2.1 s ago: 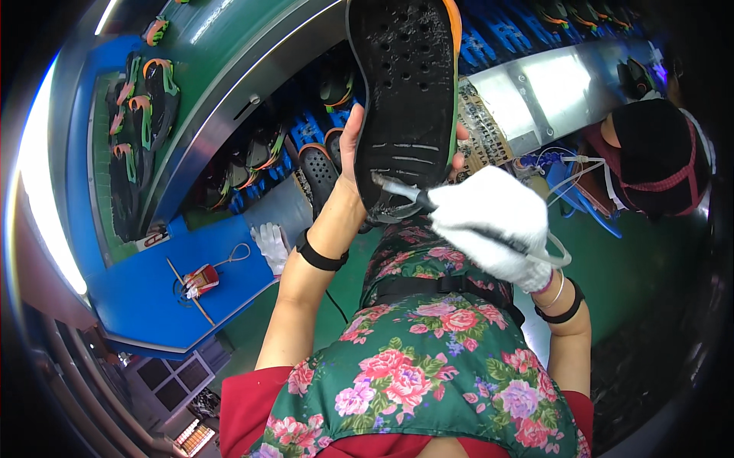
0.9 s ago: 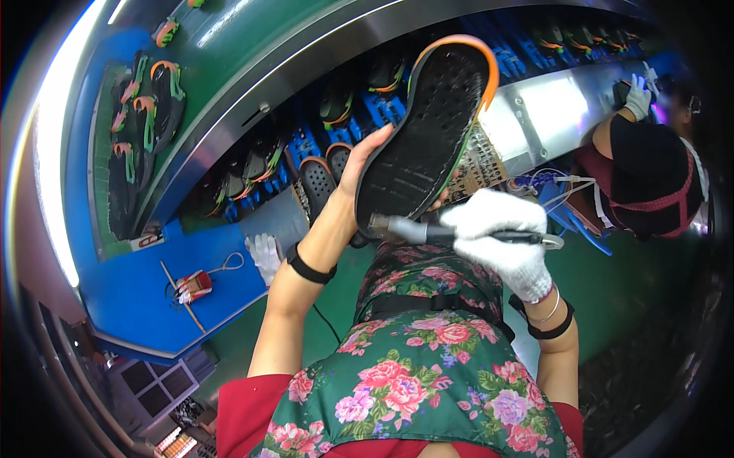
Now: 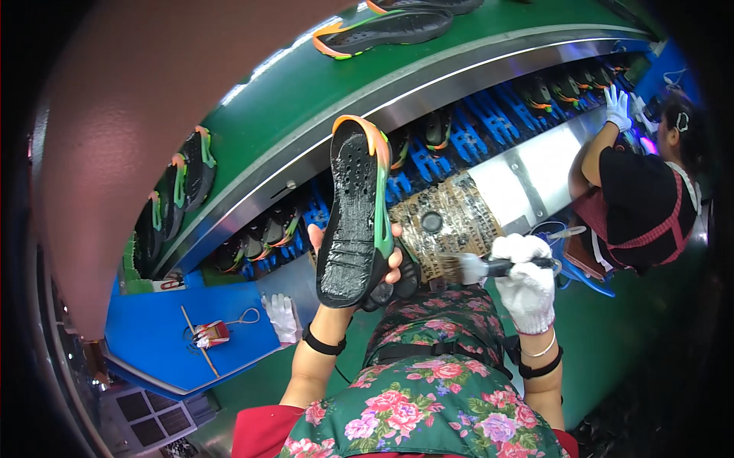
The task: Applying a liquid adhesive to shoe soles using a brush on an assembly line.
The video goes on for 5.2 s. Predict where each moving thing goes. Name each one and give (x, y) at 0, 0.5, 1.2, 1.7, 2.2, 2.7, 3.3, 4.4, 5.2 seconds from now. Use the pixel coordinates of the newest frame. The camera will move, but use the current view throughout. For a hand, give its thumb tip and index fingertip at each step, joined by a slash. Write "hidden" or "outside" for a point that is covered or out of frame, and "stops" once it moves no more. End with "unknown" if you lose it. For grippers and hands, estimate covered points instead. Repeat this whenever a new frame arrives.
glue brush with hose: (493, 268) (494, 256) (454, 253) (466, 259) (506, 238) (443, 248) (459, 236) (449, 255) (454, 247)
black sole with orange heel: (354, 214) (310, 202) (286, 137) (273, 99) stops
black sole with orange heel: (384, 31) (384, 31) (407, 30) (421, 29) (296, 157) (415, 291) (435, 256) (441, 263) (429, 243)
left hand: (305, 226)/(381, 205) (253, 234)/(333, 189) (257, 129)/(299, 99) (424, 44)/(417, 29) (208, 191)/(197, 167) (413, 218)/(420, 227) (384, 224)/(456, 231) (378, 246)/(447, 238) (375, 233)/(439, 223)
right hand: (511, 274)/(518, 265) (508, 258)/(506, 248) (465, 258)/(464, 246) (476, 260)/(473, 249) (518, 246)/(517, 233) (458, 263)/(460, 242) (473, 255)/(474, 236) (470, 281)/(469, 274) (466, 288)/(464, 273)

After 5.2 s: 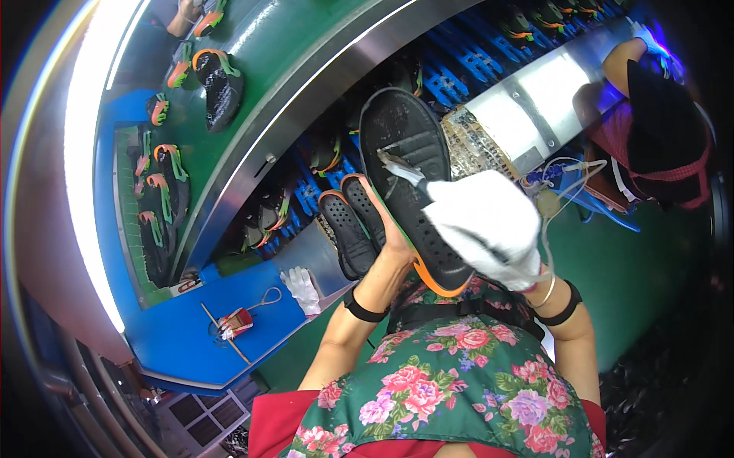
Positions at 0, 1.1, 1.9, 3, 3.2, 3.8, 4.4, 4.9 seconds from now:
glue brush with hose: (424, 185) (425, 235) (446, 226) (460, 235) (459, 239) (471, 228) (462, 266) (465, 250)
black sole with orange heel: (413, 189) (380, 159) (362, 144) (383, 129) (392, 126) (442, 142) (481, 169) (479, 182)
left hand: (358, 189)/(422, 167) (309, 180)/(402, 135) (292, 179)/(394, 116) (305, 162)/(413, 103) (309, 157)/(421, 101) (351, 130)/(468, 126) (439, 122)/(490, 153) (462, 124)/(487, 158)
right hand: (448, 229)/(438, 212) (447, 262)/(438, 255) (465, 254)/(464, 243) (475, 265)/(475, 256) (481, 262)/(485, 255) (489, 250)/(490, 241) (486, 276)/(483, 268) (484, 254)/(483, 243)

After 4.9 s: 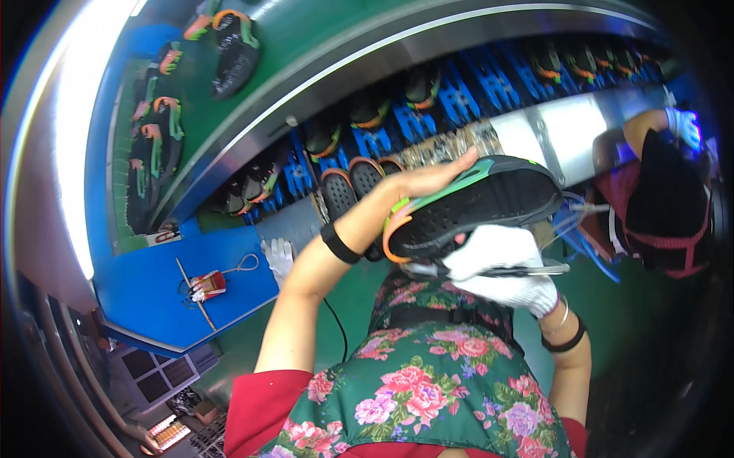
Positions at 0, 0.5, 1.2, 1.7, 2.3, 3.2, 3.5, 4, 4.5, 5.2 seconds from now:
glue brush with hose: (443, 271) (489, 203) (506, 150) (485, 176) (483, 180) (476, 224) (470, 241) (477, 226) (474, 257) (527, 156)
black sole with orange heel: (473, 204) (461, 192) (470, 184) (467, 172) (443, 141) (434, 123) (452, 121) (488, 129) (524, 157) (490, 169)
left hand: (471, 144)/(486, 181) (452, 187)/(473, 191) (415, 183)/(481, 188) (430, 180)/(481, 187) (397, 144)/(477, 129) (382, 133)/(475, 119) (385, 129)/(476, 114) (427, 129)/(501, 127) (450, 149)/(490, 152) (454, 161)/(499, 171)
right hand: (460, 279)/(462, 270) (502, 223)/(504, 211) (513, 211)/(515, 194) (497, 225)/(495, 209) (490, 224)/(494, 209) (490, 249)/(498, 240) (485, 264)/(490, 256) (489, 260)/(483, 249) (488, 287)/(484, 276) (527, 188)/(529, 178)

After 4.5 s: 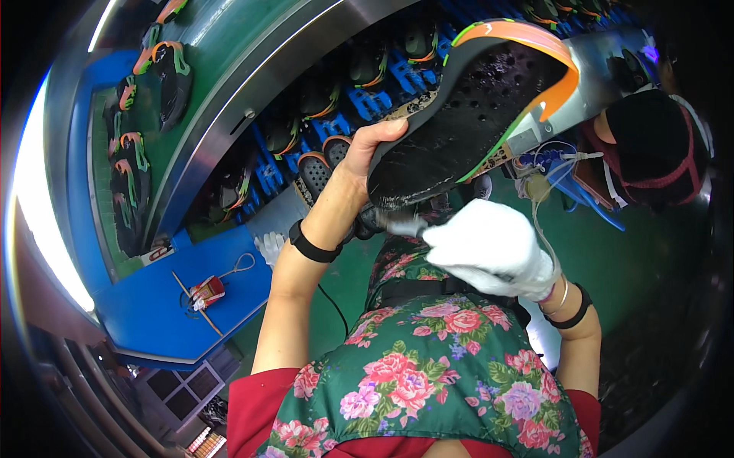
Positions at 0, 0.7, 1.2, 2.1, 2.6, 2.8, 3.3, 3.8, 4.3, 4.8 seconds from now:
glue brush with hose: (424, 232) (468, 114) (467, 150) (470, 157) (516, 135) (507, 138) (460, 154) (484, 120) (443, 138) (482, 136)
black sole with orange heel: (470, 114) (439, 132) (200, 62) (199, 37) (198, 28) stops
black sole with orange heel: outside outside outside (253, 36) (255, 87) (330, 154) (456, 208) (464, 150) (459, 146) (458, 174)
left hand: (386, 122)/(436, 116) (402, 132)/(455, 134) (151, 107)/(219, 24) outside (160, 131)/(158, 108) (244, 91)/(273, 83) (380, 160)/(457, 168) (370, 132)/(469, 131) (384, 144)/(471, 135) (372, 161)/(442, 130)
right hand: (447, 262)/(436, 253) (477, 149)/(473, 137) (489, 165)/(488, 144) (488, 164)/(486, 148) (535, 145)/(533, 128) (532, 153)/(527, 129) (482, 173)/(480, 148) (506, 152)/(511, 131) (472, 200)/(464, 165) (499, 173)/(506, 166)

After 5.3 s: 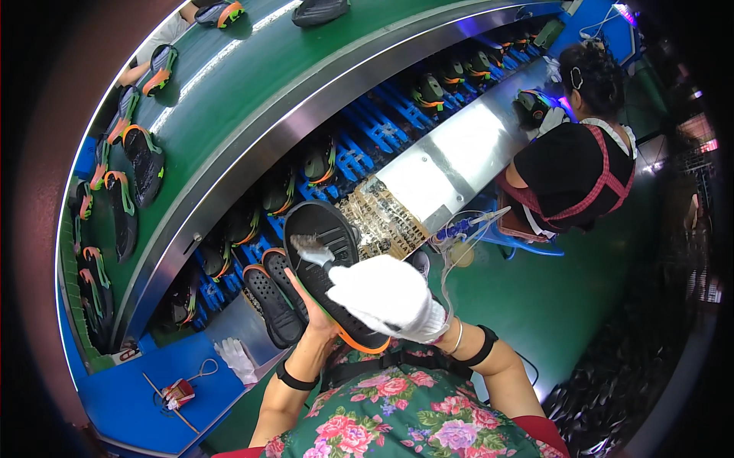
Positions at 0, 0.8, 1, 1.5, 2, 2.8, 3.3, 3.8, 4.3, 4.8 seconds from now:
glue brush with hose: (330, 267) (325, 270) (330, 286) (338, 279) (341, 301) (366, 287) (370, 287) (371, 284) (378, 287) (378, 285)
black sole with orange heel: (330, 275) (310, 265) (308, 256) (300, 252) (300, 241) (301, 227) (304, 217) (317, 207) (339, 207) (380, 221)
left hand: (280, 278)/(326, 250) (257, 273)/(329, 247) (258, 264)/(340, 248) (260, 257)/(335, 247) (244, 253)/(327, 232) (240, 245)/(335, 228) (235, 239)/(334, 214) (248, 223)/(334, 184) (269, 202)/(359, 183) (327, 189)/(386, 206)
right hand: (353, 299)/(336, 291) (351, 303)/(329, 288) (357, 301)/(348, 287) (361, 303)/(354, 298) (368, 319)/(362, 310) (384, 303)/(383, 289) (388, 303)/(387, 293) (391, 305)/(389, 296) (397, 298)/(398, 291) (401, 304)/(392, 294)

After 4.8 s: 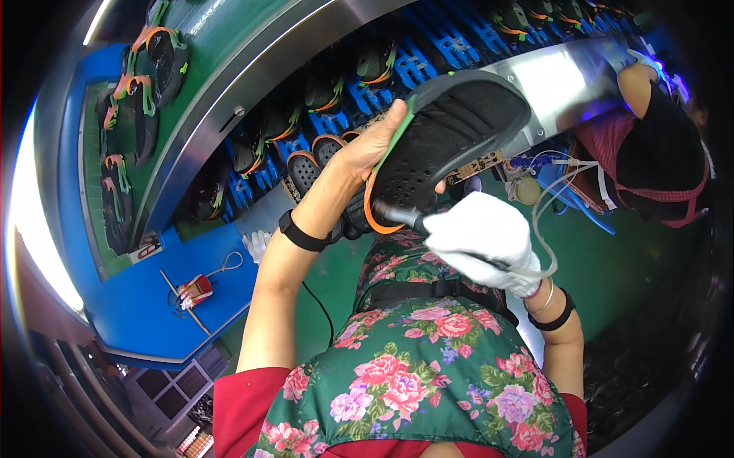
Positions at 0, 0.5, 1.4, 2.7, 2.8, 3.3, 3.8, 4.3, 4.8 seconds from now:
glue brush with hose: (421, 222) (454, 172) (453, 176) (429, 172) (450, 154) (437, 171) (421, 189) (450, 172) (439, 245)
black sole with orange heel: (442, 143) (414, 163) (415, 172) (406, 127) (395, 133) (375, 119) (376, 98) (385, 87) (444, 91)
left hand: (383, 92)/(453, 126) (397, 149)/(430, 150) (379, 166)/(445, 170) (370, 138)/(435, 122) (357, 137)/(424, 112) (346, 128)/(414, 100) (339, 102)/(427, 85) (340, 92)/(453, 85) (380, 94)/(465, 95)
right hand: (441, 251)/(434, 239) (467, 199)/(469, 183) (464, 209)/(468, 192) (449, 212)/(445, 193) (466, 194)/(471, 178) (449, 224)/(446, 205) (446, 225)/(441, 202) (468, 211)/(473, 198) (464, 267)/(467, 254)

